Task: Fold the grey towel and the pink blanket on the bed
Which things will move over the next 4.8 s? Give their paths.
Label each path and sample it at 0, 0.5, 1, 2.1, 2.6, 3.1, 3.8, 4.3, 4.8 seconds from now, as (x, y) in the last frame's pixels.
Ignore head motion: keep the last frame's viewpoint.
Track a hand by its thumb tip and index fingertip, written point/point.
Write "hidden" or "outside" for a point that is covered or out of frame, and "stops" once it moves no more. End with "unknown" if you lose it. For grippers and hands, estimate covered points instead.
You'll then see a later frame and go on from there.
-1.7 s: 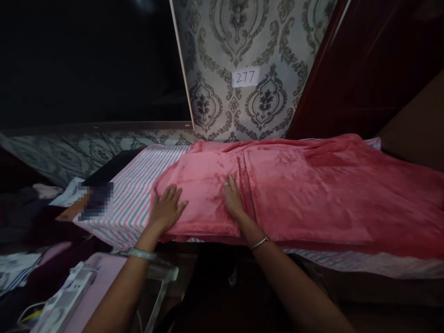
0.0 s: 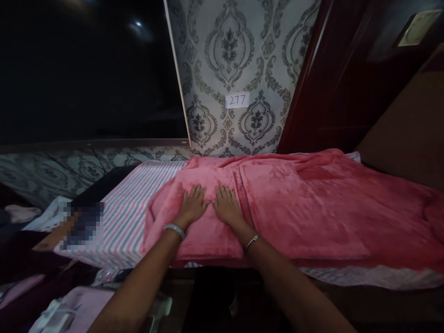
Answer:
left hand: (208, 199)/(206, 187) (187, 198)/(183, 188) (210, 180)/(208, 173) (213, 221)/(210, 204) (183, 226)/(178, 211) (198, 240)/(197, 221) (163, 238)/(153, 225) (161, 232)/(154, 233) (164, 232)/(151, 223)
right hand: (214, 199)/(217, 187) (214, 198)/(217, 187) (216, 181)/(217, 172) (216, 212)/(215, 199) (217, 215)/(216, 201) (209, 232)/(207, 214) (206, 234)/(205, 215) (204, 233)/(204, 215) (208, 227)/(204, 209)

